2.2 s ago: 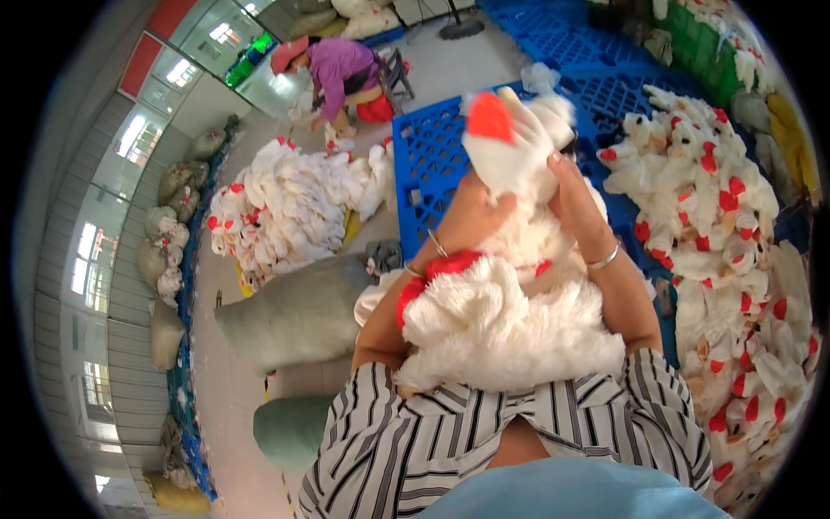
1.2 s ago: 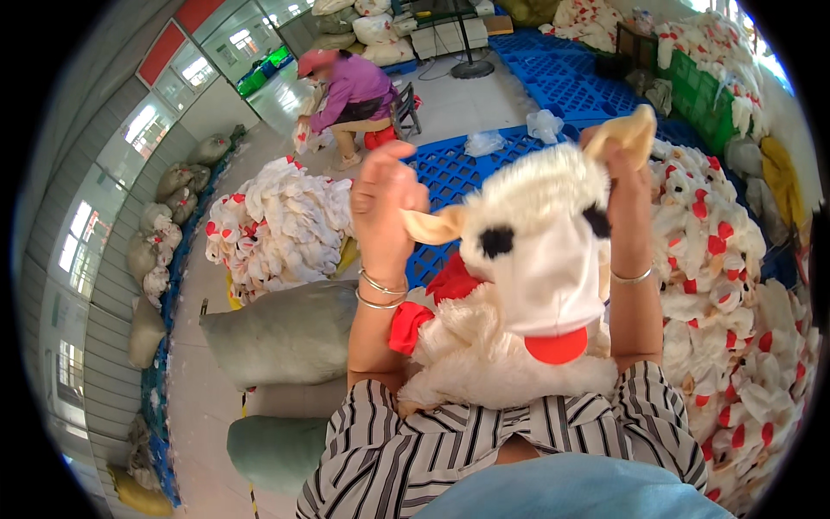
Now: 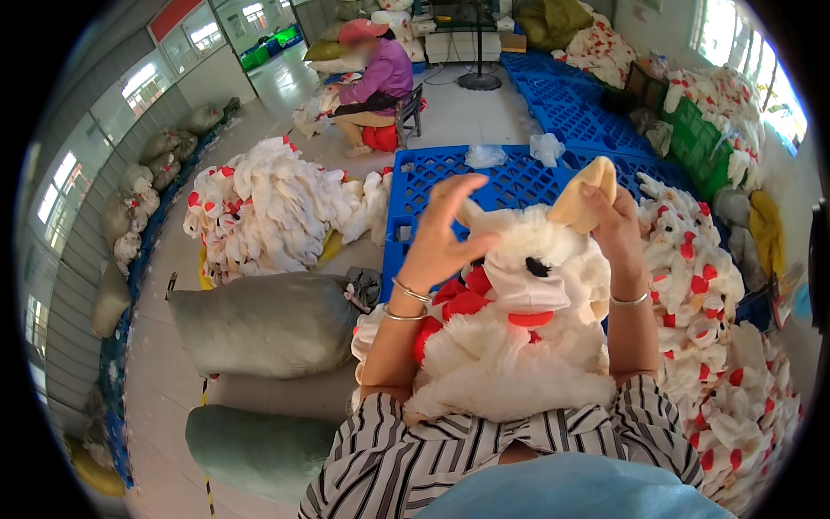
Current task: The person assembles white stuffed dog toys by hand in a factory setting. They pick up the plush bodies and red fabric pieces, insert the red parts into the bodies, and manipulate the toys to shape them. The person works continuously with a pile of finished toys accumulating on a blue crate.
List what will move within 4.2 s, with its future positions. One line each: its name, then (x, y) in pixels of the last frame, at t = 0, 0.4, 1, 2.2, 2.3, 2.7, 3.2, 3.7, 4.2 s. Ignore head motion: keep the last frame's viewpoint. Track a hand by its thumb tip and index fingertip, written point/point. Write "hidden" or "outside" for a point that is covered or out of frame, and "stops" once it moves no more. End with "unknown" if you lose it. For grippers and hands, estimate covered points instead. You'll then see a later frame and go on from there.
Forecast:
white plush toy skin with red paws: (538, 263) (538, 257) (512, 259) (526, 247) (528, 243) (526, 244) (507, 241) (647, 185) hidden
left hand: (491, 232)/(480, 187) (513, 253)/(516, 243) (492, 220)/(503, 223) (495, 221)/(504, 222) (490, 217)/(500, 224) (496, 223)/(507, 224) (452, 196)/(470, 201) (478, 205)/(483, 216) (514, 242)/(517, 252)
right hand: (584, 187)/(574, 185) (582, 167)/(580, 165) (512, 244)/(512, 235) (512, 301)/(515, 286) (508, 298)/(520, 285) (503, 267)/(519, 270) (545, 247)/(551, 260) (724, 159)/(719, 146) (622, 377)/(606, 362)

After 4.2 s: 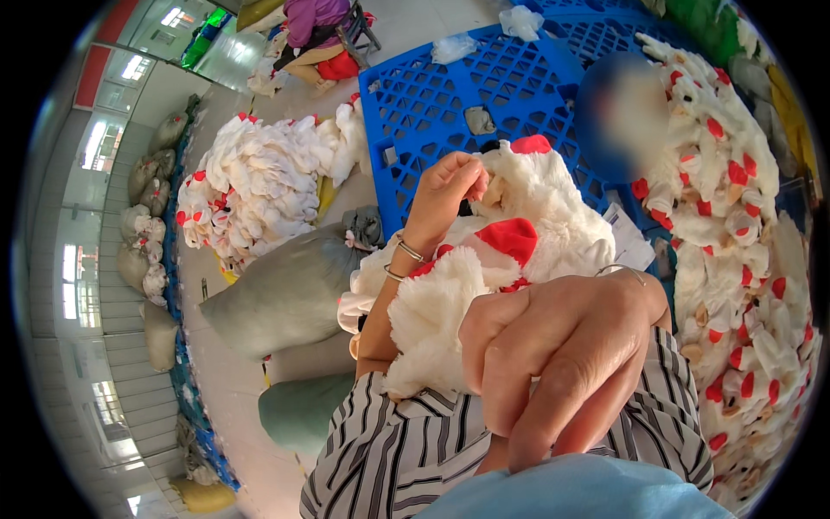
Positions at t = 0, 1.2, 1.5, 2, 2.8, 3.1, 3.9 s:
left hand: (473, 164)/(481, 174) (507, 179)/(510, 189) (505, 179)/(509, 188) (504, 177)/(507, 187) (506, 174)/(509, 185) (506, 175)/(508, 186) (506, 181)/(515, 186)
right hand: (561, 465)/(524, 458) (693, 274)/(700, 281) (694, 273)/(693, 282) (659, 179)/(641, 144) (633, 163)/(620, 139) (626, 150)/(617, 144) (643, 131)/(622, 111)

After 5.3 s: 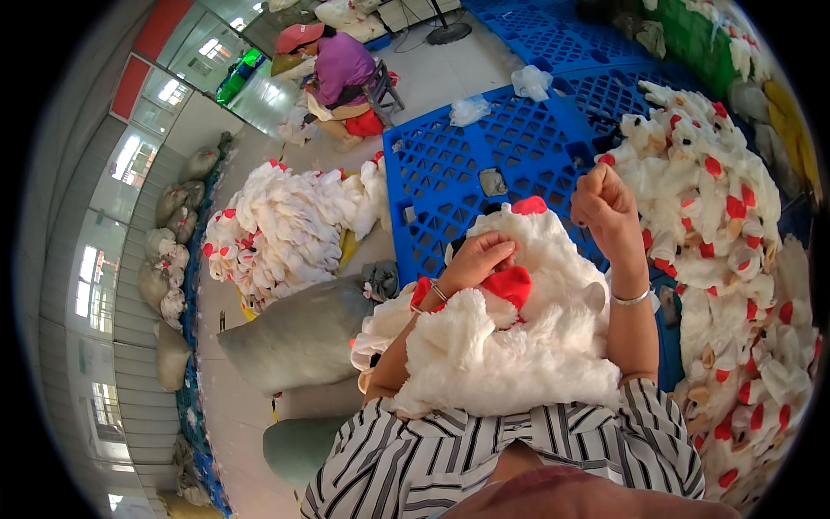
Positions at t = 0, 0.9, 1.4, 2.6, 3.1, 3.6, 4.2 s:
right hand: (584, 197)/(598, 207) (498, 498)/(485, 493) (486, 508)/(475, 498) outside unknown

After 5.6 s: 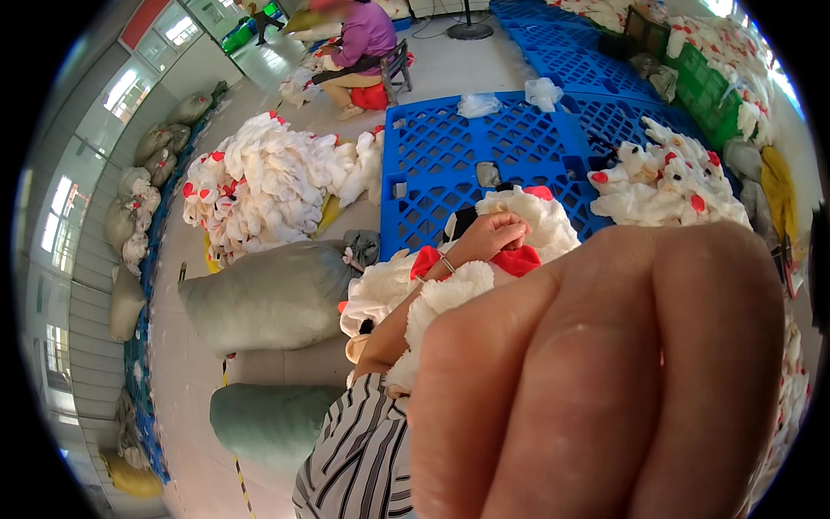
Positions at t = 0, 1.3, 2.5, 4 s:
white plush toy skin with red paws: (536, 217) (528, 201) (528, 182) (504, 183)
left hand: (520, 228)/(525, 235) (529, 239)/(532, 242) (505, 143)/(502, 129) (420, 167)/(416, 161)
right hand: (667, 497)/(584, 498) (534, 173)/(533, 170) (529, 152)/(515, 143) (572, 113)/(568, 111)

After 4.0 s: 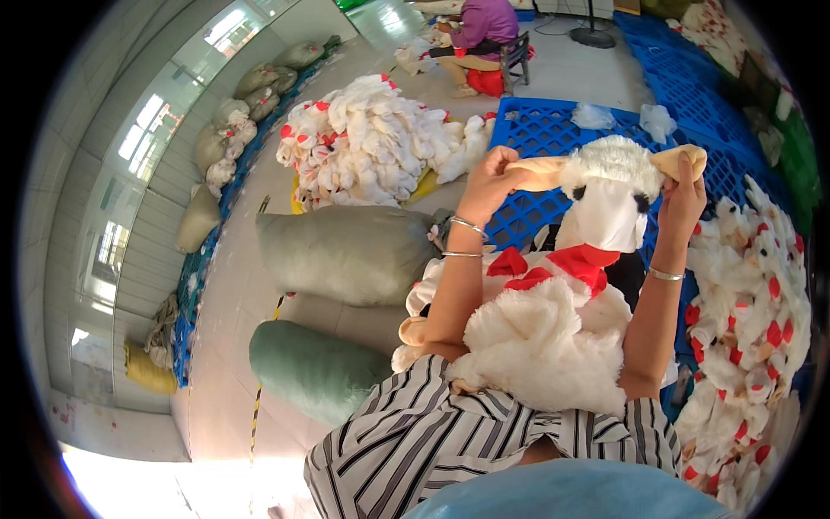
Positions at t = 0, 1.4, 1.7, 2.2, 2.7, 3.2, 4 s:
white plush toy skin with red paws: (604, 214) (612, 232) (584, 210) (592, 207) (629, 206) (645, 206) (619, 230)
left hand: (525, 171)/(522, 164) (594, 192)/(586, 187) (555, 143)/(566, 156) (569, 146)/(575, 152) (581, 84)/(605, 89) (591, 189)/(596, 179) (624, 267)/(641, 251)
right hand: (685, 157)/(681, 154) (665, 161)/(660, 156) (604, 197)/(602, 212) (603, 213)/(598, 213) (633, 201)/(629, 190) (687, 200)/(677, 192) (637, 199)/(633, 192)

